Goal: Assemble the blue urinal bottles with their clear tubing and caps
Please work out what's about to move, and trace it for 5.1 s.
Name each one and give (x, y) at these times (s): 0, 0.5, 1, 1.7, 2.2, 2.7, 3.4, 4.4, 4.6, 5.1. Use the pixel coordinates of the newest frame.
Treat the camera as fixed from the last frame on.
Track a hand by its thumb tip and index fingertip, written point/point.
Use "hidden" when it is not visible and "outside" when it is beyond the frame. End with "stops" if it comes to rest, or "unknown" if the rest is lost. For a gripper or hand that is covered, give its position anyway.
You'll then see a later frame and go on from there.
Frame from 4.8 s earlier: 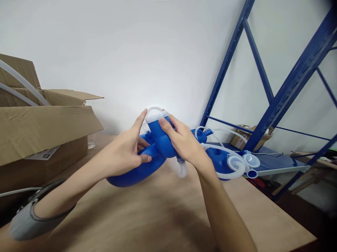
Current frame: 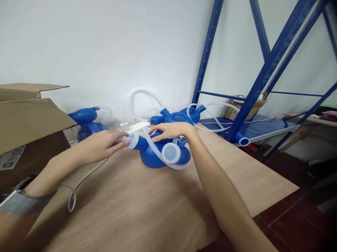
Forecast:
blue urinal bottle: (155, 152) (153, 153) (152, 158) (151, 158) (152, 155) (153, 156) (154, 156) (155, 156) (156, 156) (163, 152)
white plastic ring: (135, 141) (134, 141) (129, 148) (129, 148) (128, 144) (130, 140) (132, 141) (131, 140) (131, 140) (128, 148)
left hand: (130, 142)/(130, 140) (134, 150)/(135, 133) (131, 154)/(134, 143) (122, 127)/(129, 123) (138, 148)/(140, 129) (140, 149)/(129, 144) (139, 147)/(124, 149) (136, 146)/(123, 147) (136, 147)/(123, 147) (131, 156)/(119, 160)
right hand: (150, 142)/(146, 136) (141, 150)/(140, 139) (147, 145)/(143, 145) (141, 141)/(146, 146) (140, 135)/(143, 136) unknown

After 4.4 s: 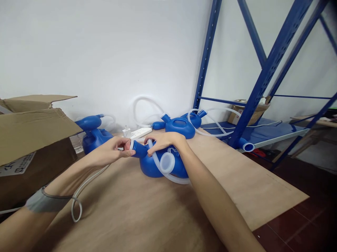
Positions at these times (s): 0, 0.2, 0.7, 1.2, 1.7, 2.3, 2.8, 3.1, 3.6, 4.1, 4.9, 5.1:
blue urinal bottle: (155, 162) (156, 162) (161, 158) (147, 149) stops
blue urinal receiver cup: (177, 165) (177, 165) (177, 165) (177, 165) (155, 183) (153, 179) (161, 170) (159, 169) (154, 181) (155, 169) (136, 169) (137, 172)
clear tubing with bottle cap: (158, 165) (158, 165) (158, 165) (158, 165) (158, 165) (158, 165) (158, 165) (158, 165) (158, 165) (158, 165) (158, 126) (158, 129)
white plastic ring: (132, 146) (132, 146) (129, 154) (121, 168) (112, 183) (112, 183) (112, 183) (112, 183) (112, 183) hidden hidden hidden
white plastic ring: (167, 162) (167, 162) (167, 162) (167, 162) (137, 186) (136, 180) (145, 173) (143, 170) (136, 183) (132, 197) (137, 203) (137, 203)
translucent lid with strap: (167, 162) (167, 162) (167, 162) (167, 162) (135, 185) (122, 176) (109, 169) hidden hidden hidden hidden hidden
left hand: (137, 152)/(124, 153) (137, 152)/(124, 153) (132, 162)/(121, 166) (117, 174)/(126, 168) (146, 191)/(144, 162) (130, 168)/(136, 173) (116, 165)/(120, 158) (134, 182)/(140, 170) (140, 194)/(129, 199) (137, 181)/(131, 177) (134, 173)/(128, 161) (136, 176)/(129, 162)
right hand: (149, 155)/(144, 145) (150, 155)/(145, 145) (149, 150)/(149, 136) (182, 164)/(171, 136) (157, 200)/(150, 163) (161, 192)/(154, 156) (167, 182)/(158, 153) (164, 181)/(160, 151) (164, 191)/(155, 164) (162, 179)/(160, 155) (157, 173)/(156, 170) (155, 177)/(154, 171)

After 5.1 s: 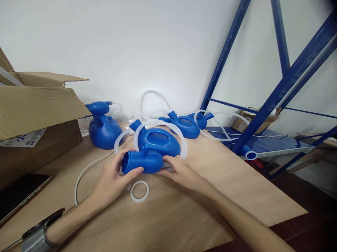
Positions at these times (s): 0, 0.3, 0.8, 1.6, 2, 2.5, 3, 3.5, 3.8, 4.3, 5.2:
blue urinal receiver cup: (144, 162) (144, 161) (144, 160) (143, 161) (143, 164) (143, 161) (139, 154) (144, 163) (147, 164) (150, 167) (116, 136)
left hand: (141, 166)/(135, 151) (141, 164)/(135, 151) (140, 161)/(135, 152) (137, 154)/(130, 162) (140, 165)/(135, 156) (141, 164)/(135, 151) (133, 156)/(127, 152) (137, 167)/(134, 151) (138, 170)/(139, 151) (141, 177)/(137, 162) (117, 144)/(102, 132)
right hand: (158, 170)/(157, 164) (165, 166)/(163, 167) (169, 164)/(163, 164) (168, 162)/(161, 160) (163, 164)/(156, 164) (162, 160)/(158, 158) (174, 154)/(166, 152) (160, 168)/(164, 169) (162, 168)/(169, 168) (162, 168)/(171, 166) (168, 167)/(173, 159)

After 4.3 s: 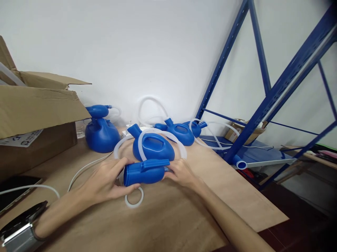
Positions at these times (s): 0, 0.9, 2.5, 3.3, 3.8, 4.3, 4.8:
blue urinal receiver cup: (146, 172) (115, 140) (112, 151) (113, 154) (122, 152) (156, 155) (158, 168)
clear tubing with bottle cap: (163, 133) (163, 133) (173, 143) stops
white plastic ring: (134, 197) (134, 197) (134, 197) (134, 197) (134, 197) (134, 197) (134, 171)
left hand: (137, 182)/(134, 166) (115, 148)/(101, 135) (118, 151)/(94, 149) (115, 151)/(98, 142) (116, 142)/(113, 141) (135, 175)/(139, 159) (137, 177)/(137, 165)
right hand: (157, 173)/(166, 172) (163, 173)/(168, 166) unknown

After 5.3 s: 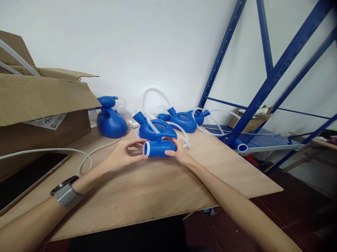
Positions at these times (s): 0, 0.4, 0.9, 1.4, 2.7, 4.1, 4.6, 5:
blue urinal bottle: (157, 130) (157, 130) (157, 130) (157, 130) (157, 130) (156, 138) (159, 142) (158, 143)
blue urinal receiver cup: (161, 148) (159, 151) (160, 150) (171, 153) (188, 153) stops
white plastic ring: hidden hidden hidden (115, 158) (129, 146) (125, 122) (131, 127) (133, 128)
white plastic ring: (146, 149) (146, 152) (146, 150) (159, 155) (182, 156) stops
left hand: (148, 156)/(149, 142) (148, 161)/(149, 144) (147, 158)/(148, 140) (120, 165)/(126, 150) (132, 147)/(138, 146) (133, 125)/(128, 115) (140, 128)/(137, 122) (144, 129)/(143, 121)
right hand: (163, 152)/(161, 139) (161, 153)/(159, 144) (161, 150)/(158, 142) (171, 151)/(170, 146) (133, 151)/(131, 150) (159, 140)/(158, 121) (160, 144)/(156, 125) (159, 143)/(154, 126)

